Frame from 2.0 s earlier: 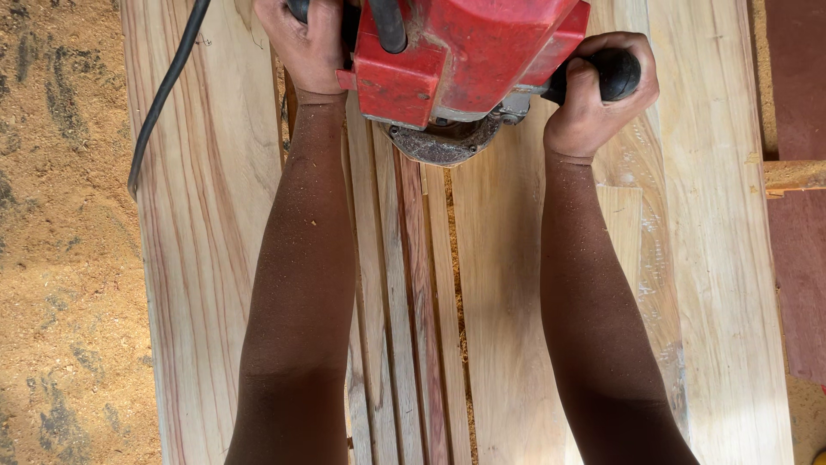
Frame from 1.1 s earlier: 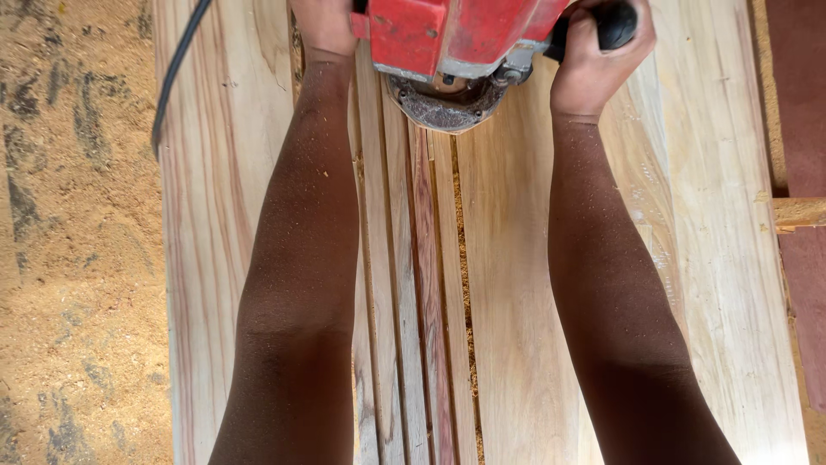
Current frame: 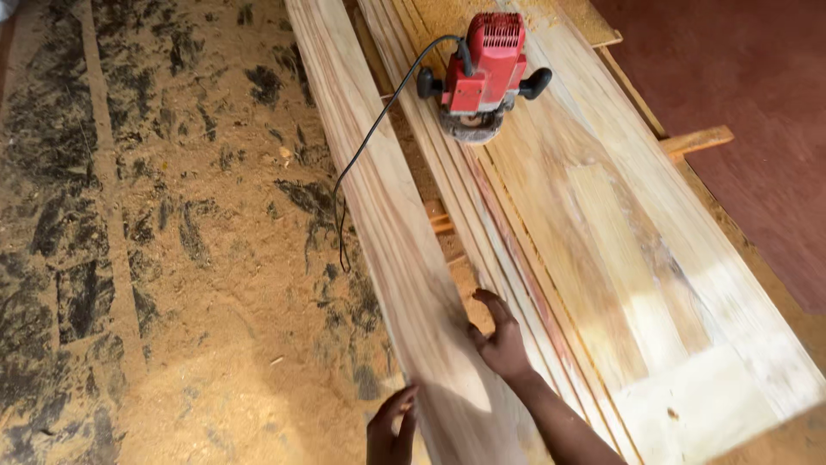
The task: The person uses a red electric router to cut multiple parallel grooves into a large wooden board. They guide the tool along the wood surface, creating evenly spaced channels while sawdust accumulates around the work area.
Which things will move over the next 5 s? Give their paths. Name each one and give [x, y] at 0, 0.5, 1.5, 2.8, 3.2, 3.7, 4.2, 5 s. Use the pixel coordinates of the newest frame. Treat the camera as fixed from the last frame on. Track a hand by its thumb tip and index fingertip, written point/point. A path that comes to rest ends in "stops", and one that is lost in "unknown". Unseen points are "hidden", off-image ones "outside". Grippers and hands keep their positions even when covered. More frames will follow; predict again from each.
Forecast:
red electric router: [485, 76] [485, 76] [485, 76] [480, 101] [480, 102] [470, 79] [463, 54] [452, 32]
left hand: [410, 409]/[409, 391] [290, 407]/[303, 379] [283, 14]/[303, 18] [538, 97]/[541, 118] [539, 106]/[533, 122] [531, 73]/[530, 92] [521, 32]/[529, 58] [506, 6]/[513, 34]
right hand: [474, 327]/[478, 295] [390, 363]/[404, 338] [333, 64]/[358, 71] [433, 83]/[437, 92] [432, 81]/[435, 88] [425, 66]/[428, 74] [416, 55]/[420, 61] [406, 35]/[409, 42]

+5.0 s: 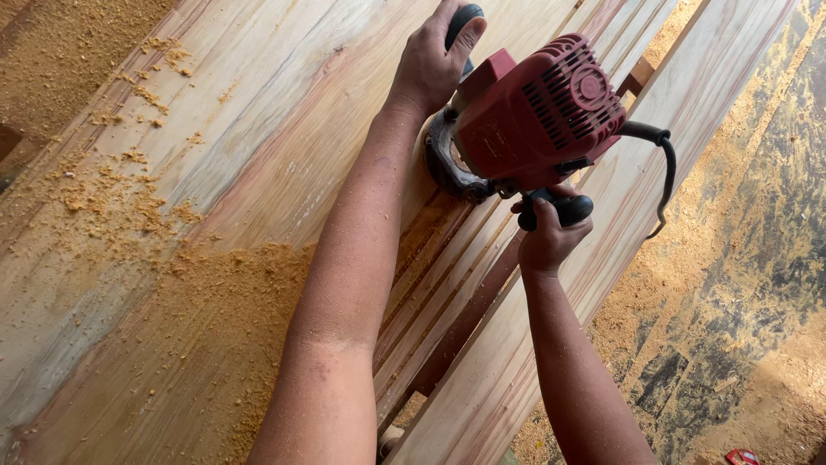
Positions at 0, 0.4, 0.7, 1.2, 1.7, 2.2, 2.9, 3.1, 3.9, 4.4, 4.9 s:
red electric router: [529, 120] [515, 143] [497, 167] [482, 186] [467, 205] [445, 232] [411, 271] [414, 275] [388, 318] [354, 362] [321, 409]
left hand: [480, 26]/[473, 16] [461, 49]/[454, 35] [442, 73]/[435, 64] [424, 95]/[418, 88] [403, 120]/[399, 111] [380, 151]/[374, 140] [348, 207]/[341, 185] [353, 216]/[342, 190] [317, 255]/[305, 216] [271, 307]/[264, 272] [231, 361]/[226, 322]
right hand: [543, 200]/[554, 187] [529, 221]/[542, 210] [513, 241]/[529, 229] [500, 259]/[514, 247] [485, 279]/[498, 265] [466, 305]/[479, 292] [433, 347]/[443, 333] [434, 353]/[448, 338] [403, 403]/[416, 386] [370, 445]/[383, 427] outside

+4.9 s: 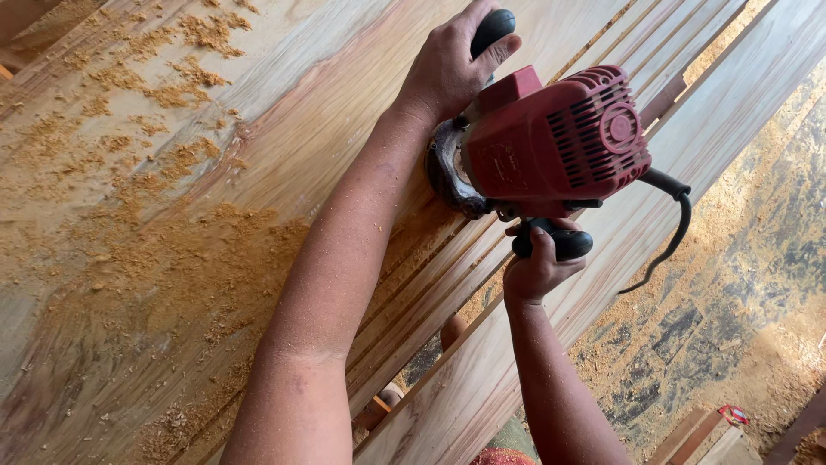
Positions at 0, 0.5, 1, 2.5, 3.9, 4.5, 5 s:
red electric router: [545, 145] [504, 185] [490, 202] [396, 308] [289, 397] [261, 418] [240, 452]
left hand: [519, 41]/[500, 19] [474, 83]/[457, 61] [462, 106]/[442, 90] [338, 217]/[327, 188] [213, 326]/[215, 284] [183, 348]/[193, 315] [173, 362]/[182, 348]
right hand: [542, 231]/[554, 217] [506, 268]/[520, 252] [493, 284]/[510, 269] [412, 375]/[437, 360] [318, 459]/[336, 448] outside outside

